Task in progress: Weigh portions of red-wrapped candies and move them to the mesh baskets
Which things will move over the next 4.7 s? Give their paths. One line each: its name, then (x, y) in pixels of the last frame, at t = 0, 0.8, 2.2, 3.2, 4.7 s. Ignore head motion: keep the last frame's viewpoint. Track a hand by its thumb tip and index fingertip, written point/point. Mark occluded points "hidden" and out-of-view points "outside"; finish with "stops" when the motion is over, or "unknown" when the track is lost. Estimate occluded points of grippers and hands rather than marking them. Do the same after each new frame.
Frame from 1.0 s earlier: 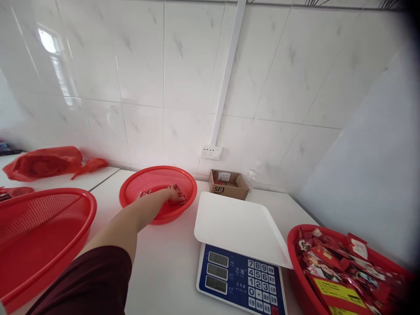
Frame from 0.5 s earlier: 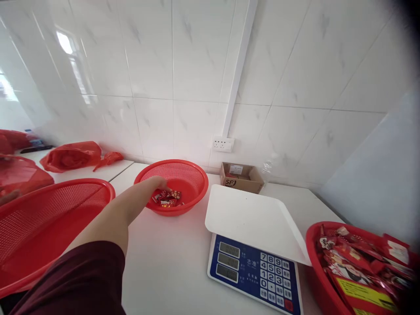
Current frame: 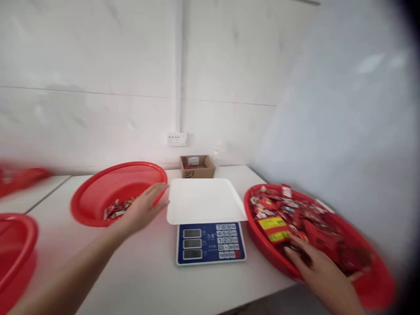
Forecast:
bunch of red and pink-white candy packets: hidden hidden (295, 208) (221, 203) (211, 206)
left hand: (168, 199)/(168, 188) (186, 228)/(185, 213) (184, 227)/(184, 210) stops

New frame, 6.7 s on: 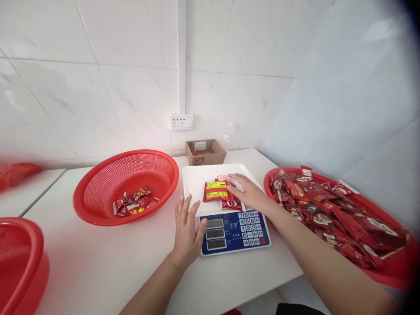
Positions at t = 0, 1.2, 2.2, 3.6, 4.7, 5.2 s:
dark red sugar stick packet: hidden (240, 192) (238, 193) (245, 195) (312, 276) (306, 298)
right hand: (227, 186)/(226, 176) (243, 196)/(237, 189) (242, 189)/(233, 185) unknown

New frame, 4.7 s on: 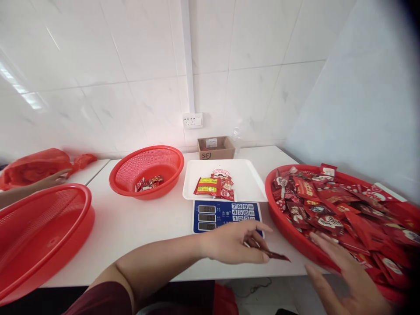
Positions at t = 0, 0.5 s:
dark red sugar stick packet: (270, 254) (264, 272)
left hand: (268, 262)/(276, 235) (260, 278)/(254, 277)
right hand: (304, 264)/(310, 237) (258, 276)/(267, 298)

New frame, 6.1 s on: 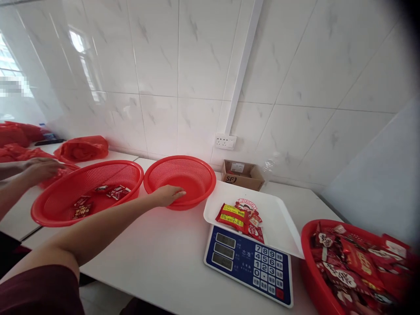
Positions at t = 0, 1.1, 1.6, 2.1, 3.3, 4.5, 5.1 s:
red packet with yellow label: (232, 216) (212, 181) (184, 183) stops
bunch of red and pink-white candy packets: (251, 219) (251, 219) (251, 219) (260, 216) (167, 182) stops
few red-and-white candy packets: hidden hidden hidden hidden hidden (383, 266) (358, 257)
left hand: (185, 191)/(183, 192) (216, 186)/(215, 176) (264, 236)/(264, 210) (268, 232)/(267, 219) (182, 199)/(184, 190) (208, 235)/(214, 228) (208, 237)/(216, 232)

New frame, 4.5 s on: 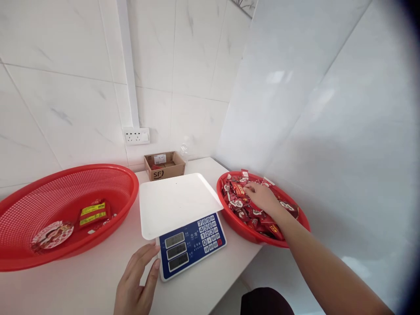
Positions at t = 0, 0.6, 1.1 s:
few red-and-white candy packets: (248, 190) (241, 192) (182, 205)
right hand: (245, 187)/(243, 187) (238, 191)/(237, 194) (182, 194)/(179, 198)

